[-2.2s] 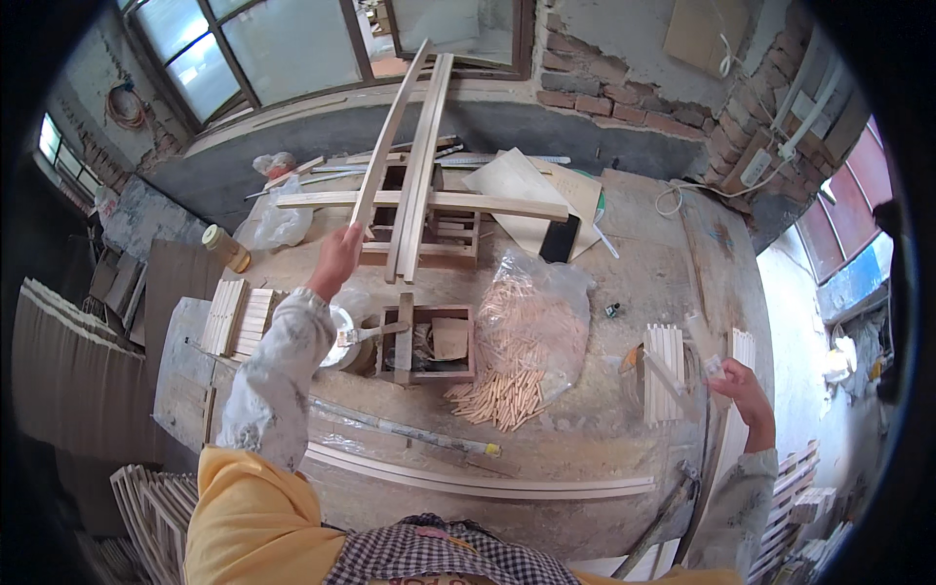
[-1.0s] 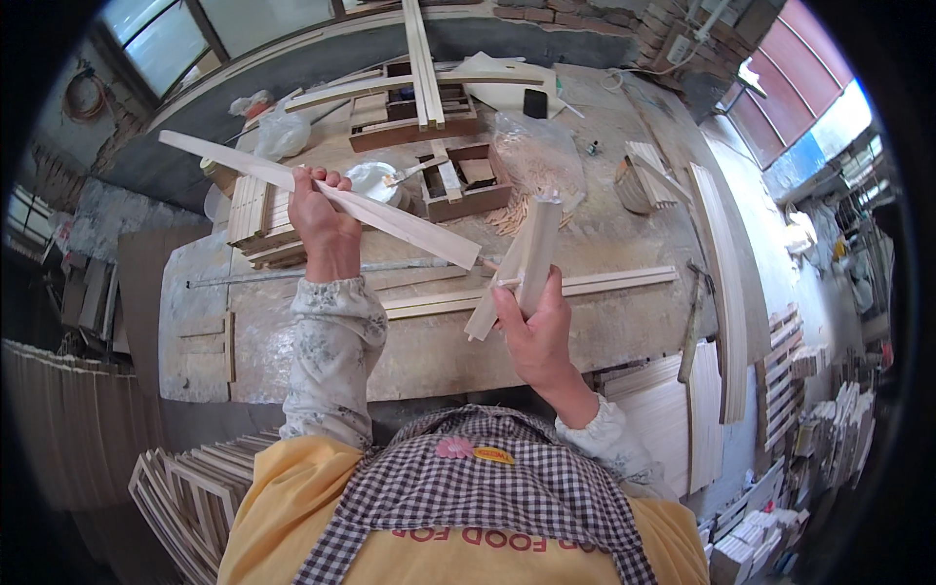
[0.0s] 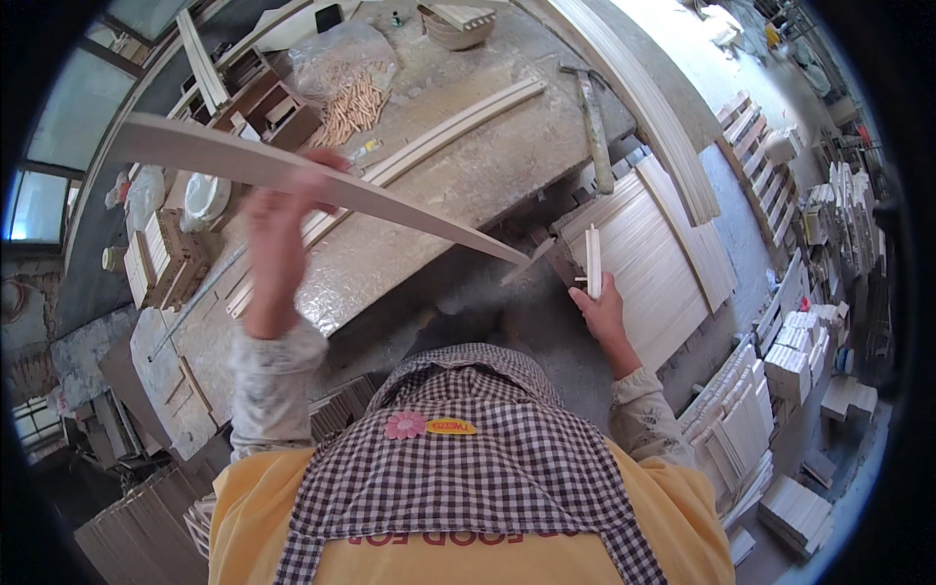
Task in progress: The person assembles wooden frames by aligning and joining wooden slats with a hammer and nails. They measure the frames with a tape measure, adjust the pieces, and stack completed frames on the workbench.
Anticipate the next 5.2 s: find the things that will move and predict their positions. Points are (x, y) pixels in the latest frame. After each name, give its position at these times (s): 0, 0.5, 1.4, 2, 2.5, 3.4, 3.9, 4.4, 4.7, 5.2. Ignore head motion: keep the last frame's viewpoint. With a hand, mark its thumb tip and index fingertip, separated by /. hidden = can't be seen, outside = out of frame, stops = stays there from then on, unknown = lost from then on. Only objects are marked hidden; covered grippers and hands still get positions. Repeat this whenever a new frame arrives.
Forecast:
long wooden slat: (366, 200) (484, 301) (469, 298) (474, 324) (464, 303) (436, 248) (398, 237) (358, 255) (403, 253) (354, 167)
short wooden end piece: (528, 262) (495, 271) (462, 280) (465, 278) (504, 280) (633, 286) (709, 315) (599, 293) (643, 212) (494, 18)
short wooden end piece: (594, 263) (513, 267) (463, 312) (481, 354) (481, 302) (278, 231) (244, 241) (230, 254) (223, 294) (200, 364)
left hand: (312, 178)/(335, 162) (488, 308)/(494, 289) (474, 344)/(474, 322) (458, 352)/(453, 354) (470, 307)/(470, 298) (268, 245)/(276, 250) (235, 251)/(251, 249) (228, 269)/(238, 270) (285, 275)/(246, 240) (291, 263)/(275, 264)
right hand: (573, 285)/(588, 279) (523, 291)/(526, 279) (494, 322)/(489, 303) (497, 349)/(502, 350) (493, 307)/(496, 272) (509, 261)/(517, 241) (498, 246)/(508, 229) (457, 250)/(475, 256) (407, 249)/(426, 251) (411, 189)/(399, 161)

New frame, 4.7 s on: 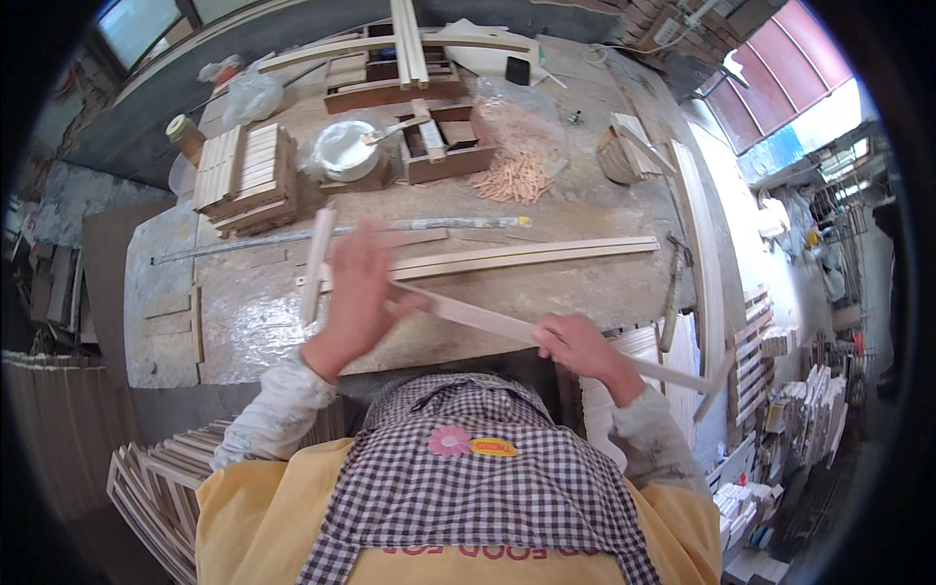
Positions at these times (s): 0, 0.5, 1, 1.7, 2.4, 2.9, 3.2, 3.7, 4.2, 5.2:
long wooden slat: (526, 333) (509, 233) (506, 239) (553, 251) (536, 264) (539, 262) (545, 261) (472, 270) (471, 262) (463, 266)
short wooden end piece: (715, 383) (671, 189) (647, 202) (679, 230) (676, 242) (681, 247) (682, 255) (660, 256) (678, 255) (681, 255)
short wooden end piece: (316, 266) (259, 327) (256, 324) (317, 290) (323, 283) (338, 285) (337, 269) (259, 280) stops
left hand: (416, 295)/(404, 240) (411, 282)/(392, 273) (400, 291)/(382, 276) (395, 297)/(381, 282) (408, 288)/(398, 274) (416, 284)/(412, 274) (421, 281)/(417, 271) (439, 278)/(430, 272) (444, 272)/(436, 261) (438, 234)/(433, 205)
right hand: (537, 334)/(543, 341) (536, 277)/(540, 249) (546, 294)/(549, 273) (675, 234)/(665, 238) (663, 253)/(659, 245) (661, 257)/(662, 248) (662, 269)/(668, 270) (630, 236)/(630, 246) (632, 228)/(636, 246) (631, 230)/(638, 247)

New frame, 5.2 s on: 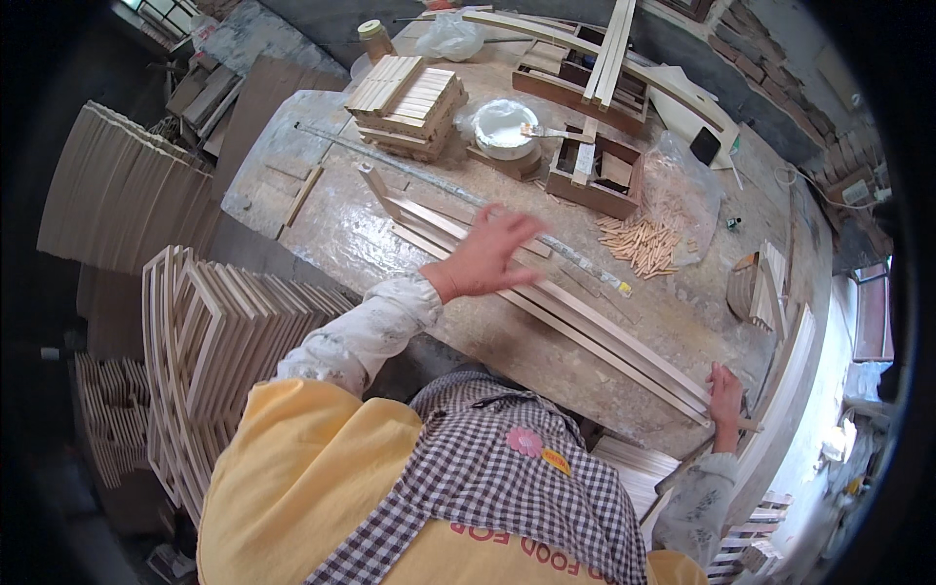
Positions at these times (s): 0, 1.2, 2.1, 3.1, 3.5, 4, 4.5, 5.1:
long wooden slat: (556, 292) (608, 343) (599, 352) (540, 301) (552, 285) (550, 287) (549, 302) (626, 352)
short wooden end piece: (739, 420) (713, 413) (718, 421) (740, 424) (749, 423) (746, 424) (737, 433) (713, 426)
short wooden end piece: (380, 193) (434, 240) (365, 239) (359, 214) (378, 191) (375, 191) (392, 199) (424, 213)
long curved wooden slat: (550, 304) (584, 254) (564, 316) (554, 284) (585, 256) (580, 258) (563, 288) (633, 342)
long straight wooden slat: (544, 316) (544, 316) (544, 316) (544, 316) (544, 316) (544, 316) (551, 314) (623, 360)
left hand: (535, 251)/(545, 223) (541, 309)/(529, 289) (537, 334)/(540, 319) (405, 241)/(374, 227) (418, 232)/(399, 216) (417, 235)/(400, 219) (424, 159)/(434, 146) (606, 340)/(630, 303)
right hand: (715, 364)/(711, 384) (717, 428)/(720, 417) (773, 431)/(778, 423) (765, 375)/(756, 400) (771, 369)/(761, 395) (768, 369)/(760, 395) (760, 390)/(752, 412) (694, 425)/(701, 441)

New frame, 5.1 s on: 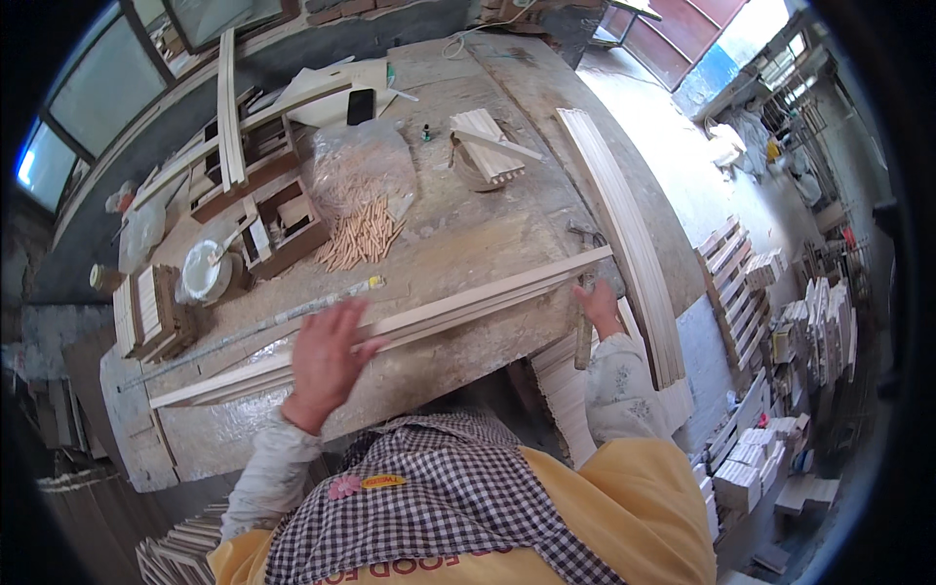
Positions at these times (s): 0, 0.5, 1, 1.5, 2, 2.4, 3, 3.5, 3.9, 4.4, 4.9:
long wooden slat: (398, 333) (421, 330) (422, 328) (315, 351) (238, 375) (259, 355) (271, 355) (334, 353) (357, 360) (348, 378) (360, 370)
short wooden end piece: (591, 269) (580, 272) (578, 271) (575, 272) hidden hidden hidden (589, 278) (554, 305) (510, 309) (511, 309)
short wooden end piece: (178, 402) (197, 399) (197, 404) (156, 419) (160, 442) (162, 437) (163, 437) (166, 429) (177, 433) (200, 437) (204, 433)
long curved wooden slat: (395, 322) (417, 317) (416, 315) (318, 337) (231, 349) (244, 326) (261, 326) (341, 321) (358, 386) (328, 329) (333, 328)
long straight wooden slat: (402, 341) (426, 336) (427, 336) (314, 366) (240, 397) (261, 383) (268, 381) (327, 371) (354, 350) (371, 424) (376, 423)
claw hammer: (586, 292) (654, 301) (666, 286) (559, 286) (179, 387) (157, 391) (145, 410) (191, 394) (505, 272) (593, 272) (591, 290)
left hand: (375, 343)/(359, 303) (396, 337)/(384, 322) (398, 338)/(382, 327) (384, 339)/(367, 303) (259, 363)/(241, 342) (271, 355)/(249, 331) (273, 359)/(250, 330) (286, 369)/(273, 361) (319, 414)/(318, 401) (335, 450)/(319, 436) (363, 388)/(356, 366)
right hand: (574, 287)/(596, 287) (640, 300)/(644, 289) (654, 299)/(665, 287) (559, 300)/(562, 279) (195, 391)/(187, 359) (179, 394)/(171, 365) (170, 401)/(164, 369) (216, 381)/(221, 341) (502, 276)/(509, 251) (587, 281)/(599, 262) (508, 332)/(523, 321)

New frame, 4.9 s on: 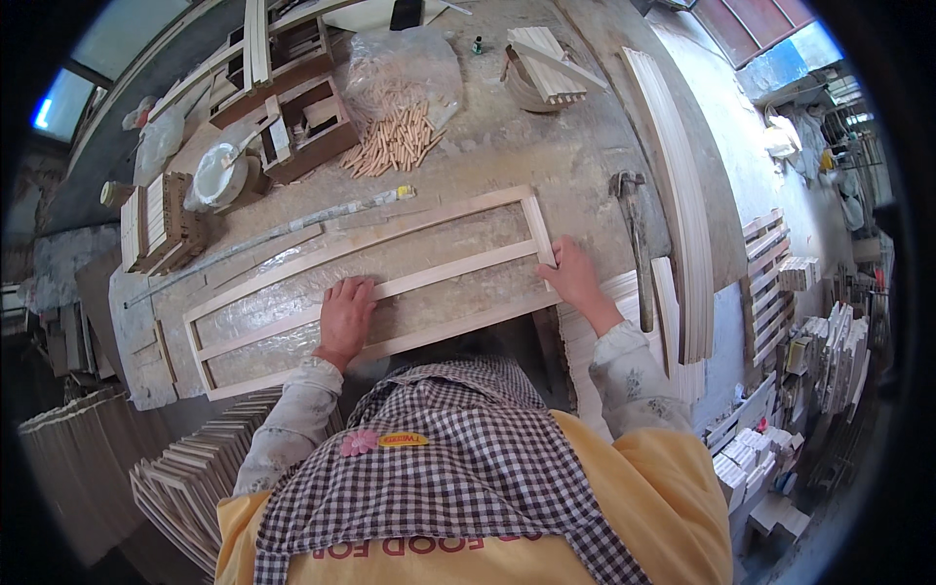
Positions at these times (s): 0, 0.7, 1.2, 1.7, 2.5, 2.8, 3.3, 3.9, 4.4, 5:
long wooden slat: (373, 291) (373, 309) (379, 308) (361, 312) (356, 301) stops
short wooden end piece: (541, 243) (548, 260) (551, 255) (526, 243) (524, 252) stops
long straight wooden slat: (383, 348) (394, 365) (395, 364) (374, 362) (368, 354) stops
metal measuring tape strip: (260, 238) (260, 238) (260, 238) (248, 246) (265, 294) (300, 321) (307, 325) (360, 340) (376, 332) (376, 322)
left hand: (373, 310)/(368, 285) (360, 327)/(363, 302) (368, 322)/(370, 302) (344, 328)/(336, 299) (223, 309)/(230, 297) (234, 320)/(242, 320) (262, 317)/(270, 326) (249, 325)/(256, 334) (241, 322)/(250, 337) (239, 320)/(245, 337)
right hand: (537, 266)/(553, 258) (531, 287)/(526, 284) (536, 279)/(535, 273) (395, 207)/(393, 187) (423, 261)/(427, 245) (494, 313)/(501, 312) (450, 343)/(457, 344) (430, 351)/(438, 348) (536, 336)/(547, 320) (556, 316)/(556, 311)

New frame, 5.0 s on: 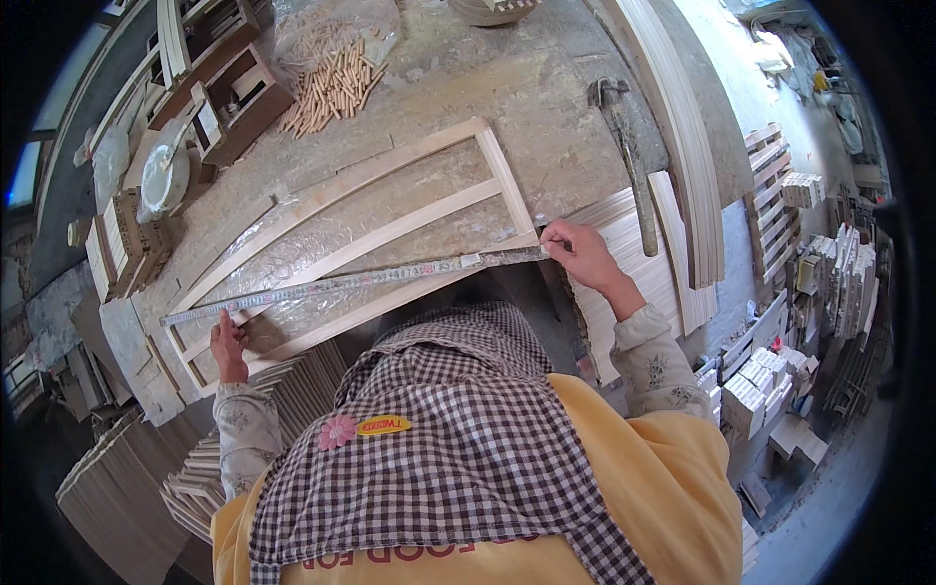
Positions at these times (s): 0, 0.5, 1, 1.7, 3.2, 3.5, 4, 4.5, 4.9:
long wooden slat: (336, 259) (336, 259) (336, 259) (336, 259) (336, 259) (348, 256) (265, 250) (205, 451) (267, 536)
short wooden end piece: (506, 183) (506, 183) (506, 183) (506, 183) (506, 183) (504, 189) (423, 159) (107, 399) (170, 533)
short wooden end piece: (184, 358) (184, 358) (184, 358) (184, 358) (184, 358) (173, 362) (132, 431) outside outside
long curved wooden slat: (310, 202) (310, 202) (310, 202) (310, 202) (310, 202) (322, 205) (237, 199) (162, 441) (238, 539)
long straight wooden slat: (363, 313) (363, 313) (363, 313) (363, 313) (363, 313) (369, 309) (315, 311) (252, 459) (292, 534)
metal measuring tape strip: (358, 279) (348, 279) (347, 298) (359, 286) (320, 253) (235, 238) (144, 308) stops
left hand: (220, 309)/(231, 324) (230, 317)/(238, 327) (235, 360)/(244, 351) (251, 362)/(253, 357) (274, 339)/(260, 343) (318, 295)/(298, 269) (240, 315)/(230, 289) (206, 519)/(188, 508) (278, 571)/(259, 567)
right hand: (549, 247)/(549, 242) (555, 242)/(556, 239) (576, 181)/(582, 176) (567, 158)/(569, 150) (496, 109)/(496, 110) (391, 128)/(380, 119) (347, 51)/(330, 35) (149, 322)/(138, 297) (182, 478)/(181, 460)

